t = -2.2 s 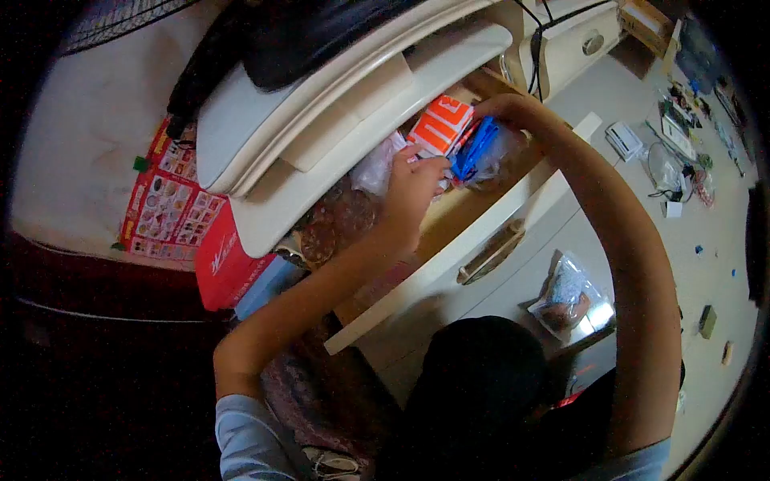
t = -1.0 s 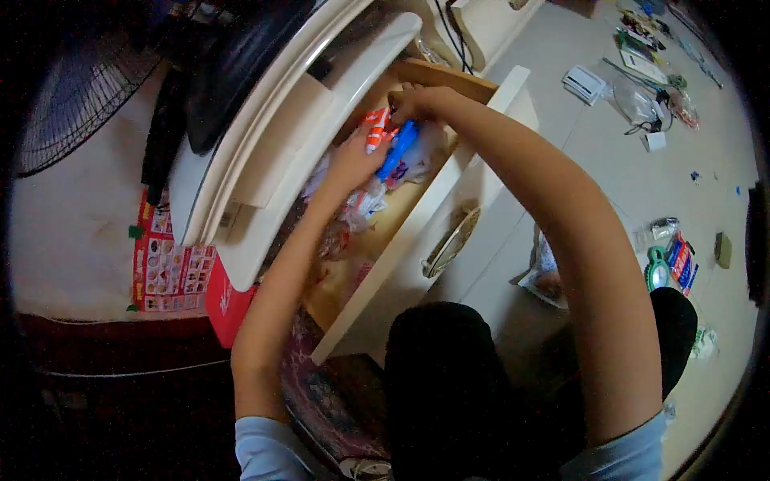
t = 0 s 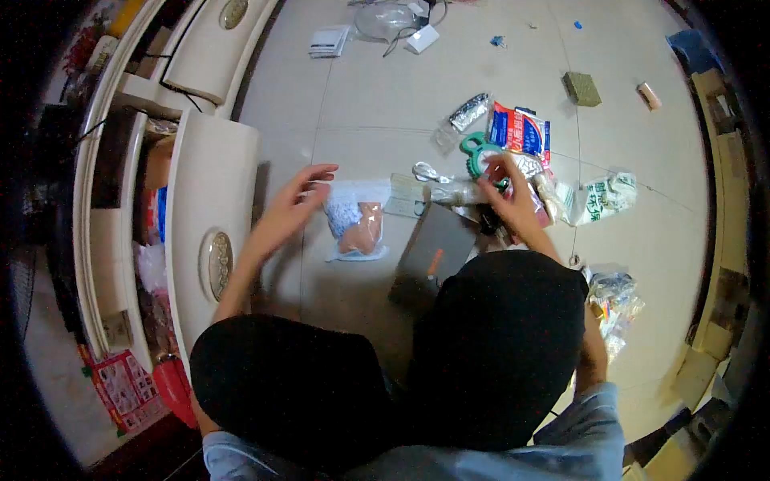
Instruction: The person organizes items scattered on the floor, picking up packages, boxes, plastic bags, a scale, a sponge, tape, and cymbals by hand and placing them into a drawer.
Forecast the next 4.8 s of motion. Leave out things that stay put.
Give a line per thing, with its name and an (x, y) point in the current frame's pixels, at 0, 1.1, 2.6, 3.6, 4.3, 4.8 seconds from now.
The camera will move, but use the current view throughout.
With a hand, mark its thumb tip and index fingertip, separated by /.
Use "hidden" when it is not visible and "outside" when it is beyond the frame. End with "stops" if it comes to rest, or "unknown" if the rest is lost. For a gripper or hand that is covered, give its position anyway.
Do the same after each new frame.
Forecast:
clear zip bag with brown and white contents: (357, 221) (352, 247) (188, 284) (202, 331) (195, 320) (195, 320)
flat dark grey box: (433, 256) (412, 248) (399, 214) (404, 220) (423, 204) (132, 111)
left hand: (329, 193)/(330, 168) (362, 255)/(336, 235) (187, 306)/(169, 277) (191, 365)/(184, 335) (165, 333)/(167, 317) (160, 193)/(146, 181)
right hand: (483, 183)/(488, 165) (417, 263)/(422, 250) (412, 252)/(418, 240) (414, 253)/(419, 240) (437, 203)/(442, 193) (97, 104)/(138, 65)

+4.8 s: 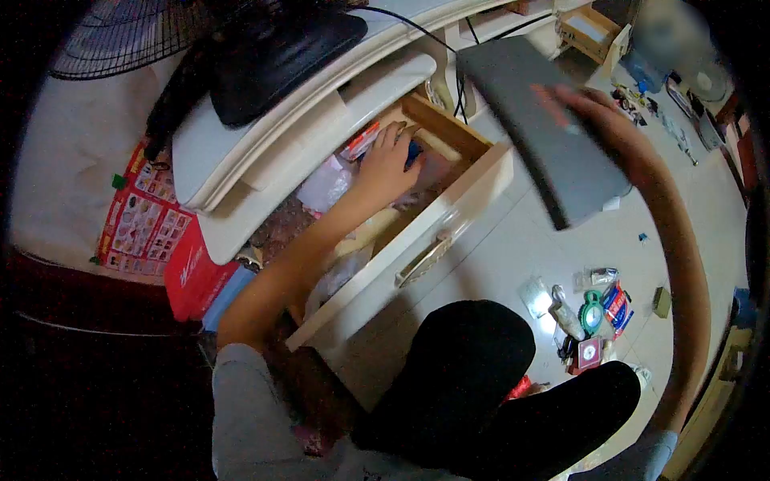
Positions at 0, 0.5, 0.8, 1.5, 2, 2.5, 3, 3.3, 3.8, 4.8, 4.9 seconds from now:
orange and white packet: (361, 142) (370, 153) (366, 160) (373, 145) (373, 145) (373, 145) hidden hidden hidden hidden hidden
plastic bag with blue strips: (419, 162) (401, 195) (400, 192) (402, 183) (402, 183) (402, 183) hidden hidden hidden hidden hidden
flat dark grey box: (547, 126) (443, 135) (431, 137) (419, 149) hidden hidden hidden hidden hidden hidden hidden
green hanging scale: (591, 314) (591, 314) (591, 314) (591, 314) (591, 314) (591, 314) (592, 311) (604, 315) (532, 342) (513, 341) (516, 343)
card in clear sleeve: (537, 295) (537, 295) (537, 295) (537, 295) (537, 295) (537, 295) (537, 295) (537, 295) (537, 295) (532, 302) (529, 310)
left hand: (419, 156)/(414, 130) (412, 192)/(407, 180) (409, 194)/(407, 177) (426, 182)/(413, 145) (395, 166)/(397, 138) (590, 208)/(582, 197) (570, 335)/(568, 334) (580, 339)/(577, 334) (534, 339)/(528, 330) (512, 336)/(513, 318) (519, 338)/(521, 320)
right hand: (562, 95)/(559, 89) (422, 116)/(436, 126) (411, 120)/(411, 103) (424, 141)/(424, 132) (422, 152)/(419, 140) (626, 286)/(629, 280) (586, 325)/(609, 317) (597, 330)/(622, 316) (544, 356)/(565, 339) (531, 320)/(552, 303) (530, 326)/(549, 310)

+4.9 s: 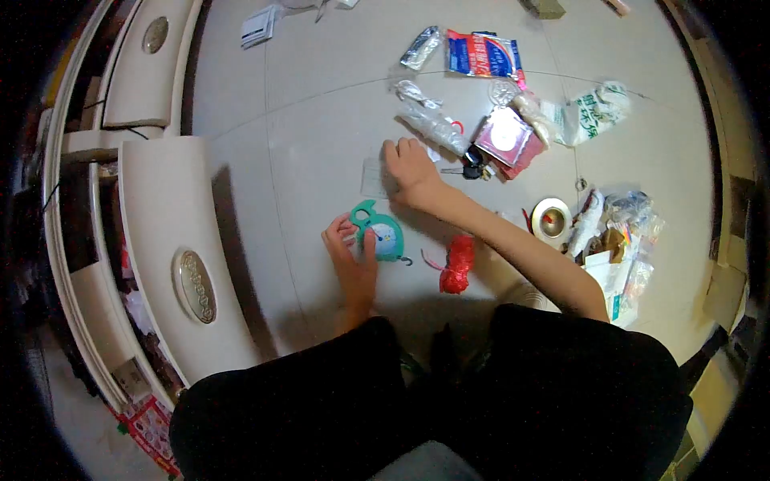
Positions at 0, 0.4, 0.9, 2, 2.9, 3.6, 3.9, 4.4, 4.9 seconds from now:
green hanging scale: (380, 236) (383, 236) (390, 234) (378, 257) stops
card in clear sleeve: (379, 178) (394, 194) (402, 205) (406, 209) (382, 282) (425, 262) (429, 248) hidden hidden
red twine bundle: (457, 263) (457, 263) (457, 263) (457, 263) (456, 261) (440, 268) (453, 260) (447, 274) (212, 352)
small white plastic bundle: (499, 232) (499, 232) (499, 232) (499, 232) (499, 232) (499, 232) (506, 222) (472, 263) (214, 332)
left hand: (369, 231)/(346, 214) (381, 230)/(358, 215) (399, 222)/(378, 194) (403, 227)/(388, 201) (387, 257)/(392, 242) (453, 255)/(452, 242) (466, 242)/(464, 234) (477, 259)/(467, 224) (214, 349)/(179, 308)
right hand: (397, 191)/(392, 155) (410, 195)/(408, 175) (426, 210)/(423, 187) (422, 224)/(421, 193) (467, 271)/(474, 241) (467, 290)/(482, 247) (507, 244)/(513, 211) (476, 282)/(480, 247) (476, 274)/(465, 271)

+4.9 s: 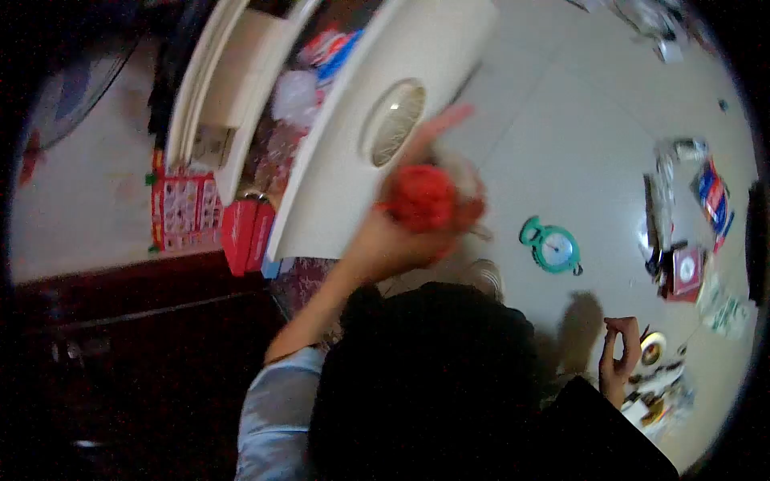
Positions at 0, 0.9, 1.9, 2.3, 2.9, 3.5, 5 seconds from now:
red twine bundle: (421, 198) (288, 147) hidden hidden hidden hidden (238, 172)
red coin case with red booklets: (686, 272) (686, 272) (686, 272) (686, 272) (686, 272) (687, 269) outside
left hand: (467, 207)/(444, 126) (307, 153)/(288, 120) (303, 145)/(298, 117) (304, 116)/(297, 89) (691, 259)/(697, 231) (677, 263)/(680, 246) outside
right hand: (609, 334)/(609, 326) (481, 150)/(447, 136) (609, 324)/(615, 287) (555, 344)/(559, 327) (673, 311)/(685, 313) (694, 279)/(706, 283) unknown

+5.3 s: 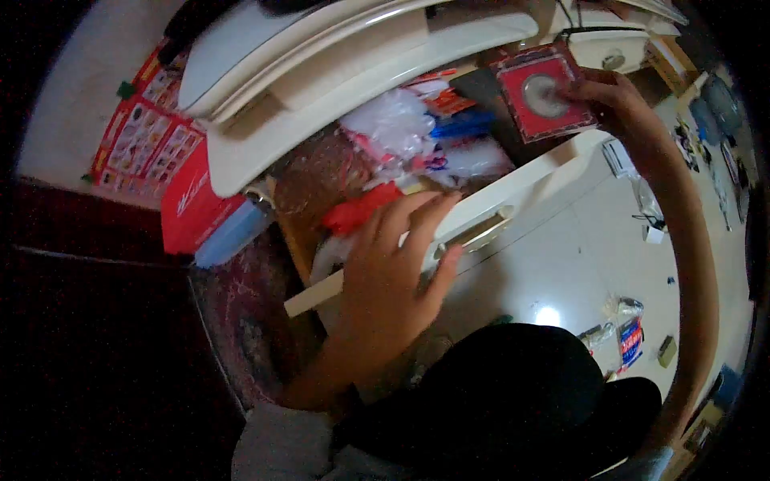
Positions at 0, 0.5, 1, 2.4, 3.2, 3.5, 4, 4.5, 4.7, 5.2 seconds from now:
red coin case with red booklets: (544, 94) (457, 166) (434, 179) (467, 68) (471, 64) (477, 60) (534, 98) hidden hidden hidden
blue and red dental floss packet: (630, 342) (630, 342) (630, 342) (630, 342) (630, 342) (630, 342) (630, 342) (630, 336) (624, 337) (622, 392)
left hand: (450, 250)/(451, 195) (427, 257)/(424, 212) (413, 259)/(406, 218) (404, 263)/(403, 227) (395, 264)/(395, 228) (417, 252)/(422, 216) (418, 236)/(427, 201) (619, 392)/(633, 374) (636, 336)/(649, 318) (628, 325)/(632, 310)
right hand: (571, 85)/(556, 92) (469, 161)/(459, 133) (449, 182)/(438, 155) (465, 80)/(481, 39) (454, 85)/(469, 47) (465, 88)/(484, 58) (664, 338)/(666, 327) (623, 359)/(647, 352) (617, 356)/(639, 348) (631, 404)/(630, 399)

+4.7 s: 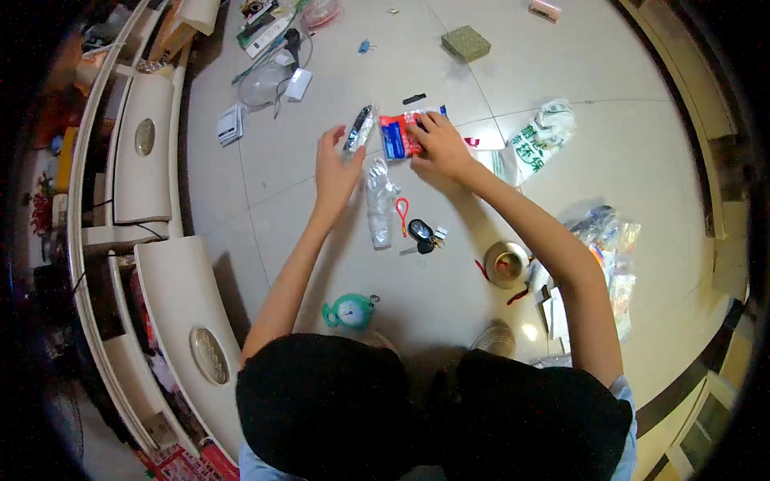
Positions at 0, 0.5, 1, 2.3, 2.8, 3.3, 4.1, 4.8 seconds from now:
blue and red dental floss packet: (411, 133) (469, 154) (431, 240) (373, 279) (390, 279) (388, 268) (133, 365) (199, 338)
clear round plastic piece: (422, 180) (422, 180) (422, 180) (430, 199) (393, 291) (397, 266) (134, 371) hidden
small red and white packaged item: (478, 142) (478, 142) (478, 142) (478, 142) (478, 142) (478, 142) (470, 145) (119, 328)
left hand: (362, 149)/(343, 127) (379, 138)/(366, 129) (394, 219)/(418, 215) (369, 280)/(377, 264) (380, 275)/(396, 264) (393, 274)/(391, 255) (124, 376)/(123, 363) (196, 372)/(188, 356)
right hand: (418, 157)/(408, 123) (463, 158)/(464, 152) (438, 243)/(439, 235) (437, 209)/(434, 177) (399, 306)/(396, 264) (435, 221)/(426, 184) (469, 149)/(468, 143) (125, 327)/(119, 321)

